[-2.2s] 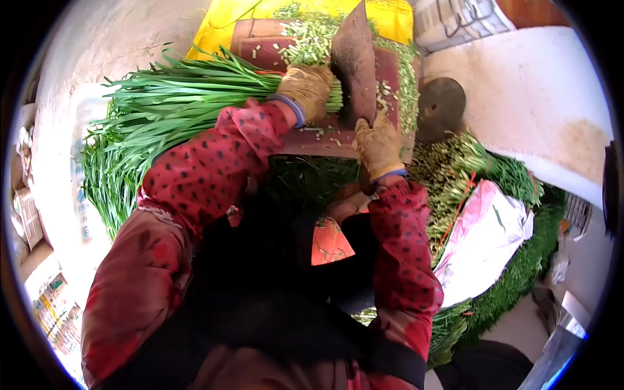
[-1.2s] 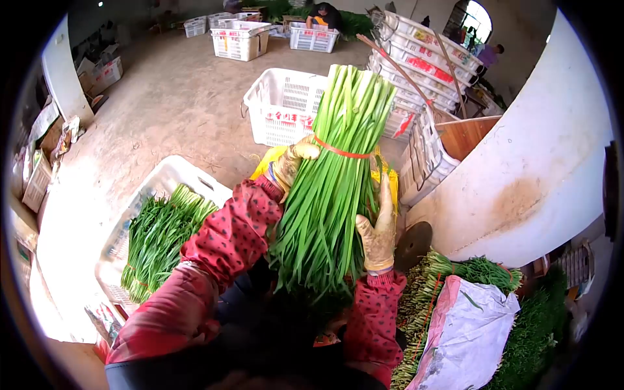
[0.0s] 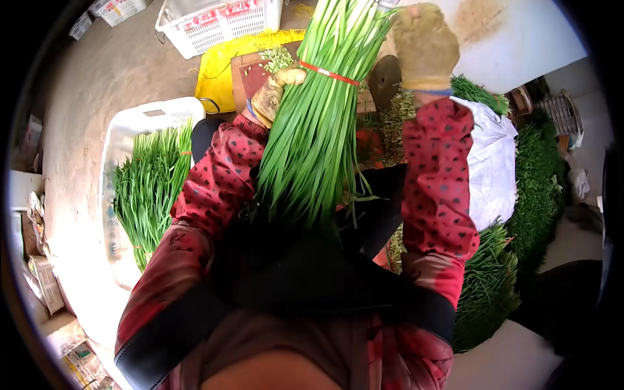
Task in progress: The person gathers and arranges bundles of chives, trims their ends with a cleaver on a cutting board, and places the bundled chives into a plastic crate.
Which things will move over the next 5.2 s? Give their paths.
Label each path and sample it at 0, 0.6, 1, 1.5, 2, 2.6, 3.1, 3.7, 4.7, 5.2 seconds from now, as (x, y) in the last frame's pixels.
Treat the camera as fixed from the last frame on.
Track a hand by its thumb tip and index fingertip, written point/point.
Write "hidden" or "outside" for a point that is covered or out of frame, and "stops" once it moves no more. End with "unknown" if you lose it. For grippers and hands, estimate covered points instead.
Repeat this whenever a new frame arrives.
chive bundle with red band: (317, 112) (278, 41) (264, 46) (287, 97) (286, 96) (367, 97) (481, 328) (320, 342) (361, 314) (361, 314)
chive bundle with loose-ended red tie: hidden hidden hidden hidden hidden hidden hidden hidden (494, 293) (498, 279)
left hand: (298, 72)/(321, 69) (221, 45)/(232, 41) (226, 63)/(237, 60) (230, 68)/(238, 64) (241, 39)/(252, 33) (393, 73)/(401, 59) (415, 277)/(444, 257) (428, 237)/(432, 229) (436, 212)/(434, 208) (429, 201)/(430, 197)
right hand: (405, 14)/(414, 17) (361, 135)/(352, 132) (403, 127)/(393, 123) (269, 128)/(259, 108) (365, 221)/(365, 210) (378, 159)/(430, 102) (497, 318)/(512, 285) (329, 336)/(342, 337) (483, 278)/(492, 291) (497, 287)/(499, 291)

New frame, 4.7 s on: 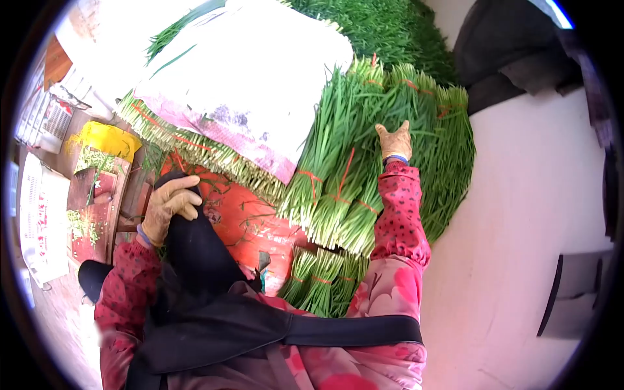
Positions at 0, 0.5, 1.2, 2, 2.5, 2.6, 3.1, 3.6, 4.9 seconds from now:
chive bundle with loose-ended red tie: (411, 122) (402, 105) (367, 128) (100, 233) (63, 296) (65, 298) (65, 314) (72, 303) (52, 227)
left hand: (184, 194)/(194, 182) (175, 192)/(185, 179) (170, 193)/(180, 179) (65, 222)/(85, 183) (49, 298)/(43, 272) (54, 303)/(47, 280) (70, 304)/(54, 275) (84, 304)/(58, 269) (63, 263)/(59, 257)
right hand: (378, 128)/(409, 123) (409, 112)/(417, 112) (341, 122)/(381, 113) (108, 222)/(83, 161) (108, 292)/(100, 290) (158, 295)/(151, 293) (46, 299)/(29, 248) unknown

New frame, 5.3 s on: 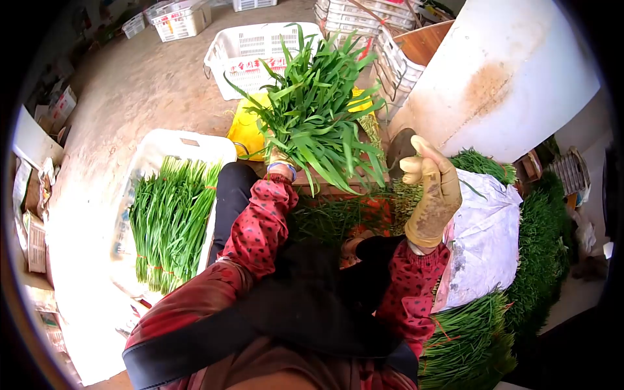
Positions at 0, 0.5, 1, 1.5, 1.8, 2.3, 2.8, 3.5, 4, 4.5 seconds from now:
chive bundle with loose-ended red tie: (312, 112) (324, 121) (300, 136) (243, 169) (235, 173) (236, 171) (233, 171) (237, 170) (240, 169) (237, 174)
left hand: (301, 152)/(294, 141) (268, 135)/(285, 127) (235, 139)/(255, 133) (225, 196)/(207, 157) (207, 163)/(205, 158) (208, 161)/(201, 156) (213, 163)/(207, 156) (210, 156)/(213, 156) (218, 160)/(215, 157) (218, 169)/(215, 160)
right hand: (429, 160)/(423, 143) (349, 212)/(348, 185) (299, 155)/(311, 138) (237, 194)/(238, 182) (245, 203)/(247, 194) (325, 176)/(321, 171) (269, 157)/(265, 151) (275, 115)/(271, 105) (278, 117)/(272, 111) (233, 212)/(227, 193)

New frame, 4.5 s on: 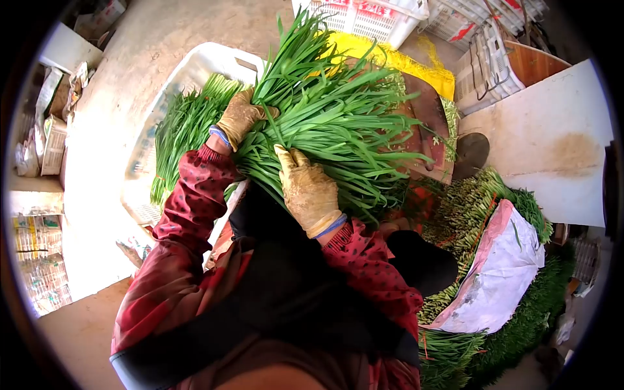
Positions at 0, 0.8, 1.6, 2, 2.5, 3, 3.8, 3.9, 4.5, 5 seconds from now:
chive bundle with loose-ended red tie: (302, 127) (302, 133) (282, 140) (289, 136) (293, 131) (298, 136) (296, 138) stops
left hand: (278, 113)/(277, 99) (294, 134)/(283, 91) (243, 154)/(234, 84) (280, 128)/(270, 102) (287, 123)/(272, 108) (289, 125)/(272, 109) (289, 126)/(273, 109) (289, 126)/(274, 110) (290, 125)/(271, 109) (271, 171)/(263, 101)
right hand: (284, 173)/(282, 148) (282, 173)/(306, 146) (287, 197)/(297, 166) (295, 189)/(303, 145) (277, 171)/(290, 144) (296, 153)/(308, 131) (320, 137)/(332, 116) (323, 132)/(331, 115) (345, 112)/(350, 119) (344, 201)/(348, 189)

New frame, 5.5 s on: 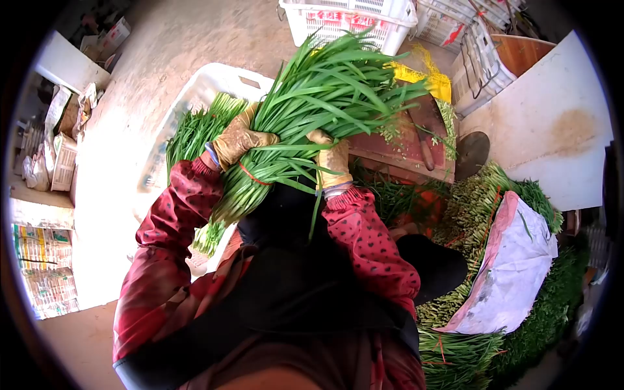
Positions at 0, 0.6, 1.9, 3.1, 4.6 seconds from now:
chive bundle with loose-ended red tie: (288, 127) (301, 139) (287, 128) (307, 139) (301, 135)
left hand: (277, 141)/(280, 110) (286, 124)/(280, 111) (263, 161)/(267, 118) (287, 164)/(267, 91) (284, 128)/(266, 112)
right hand: (309, 130)/(312, 119) (302, 162)/(301, 156) (305, 144)/(302, 132) (309, 171)/(309, 163) (432, 135)/(430, 129)

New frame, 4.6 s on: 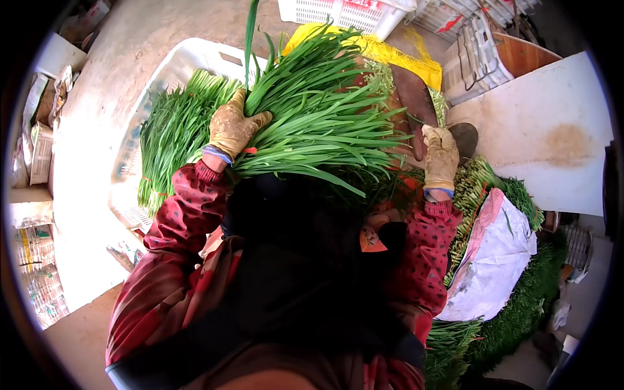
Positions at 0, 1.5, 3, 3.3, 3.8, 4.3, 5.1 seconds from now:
chive bundle with loose-ended red tie: (288, 122) (290, 126) (289, 143) (287, 139) (285, 136) (284, 136) (285, 151)
left hand: (269, 114)/(248, 95) (264, 122)/(264, 98) (264, 130)/(271, 110) (262, 130)/(268, 110) (261, 123)/(267, 109) (263, 122)/(268, 110) (299, 148)/(293, 96)
right hand: (429, 131)/(427, 124) (422, 145)/(416, 151) (399, 122)/(394, 112) (400, 111)/(393, 110) (435, 157)/(420, 160) (431, 202)/(413, 209) (375, 164)/(398, 110)

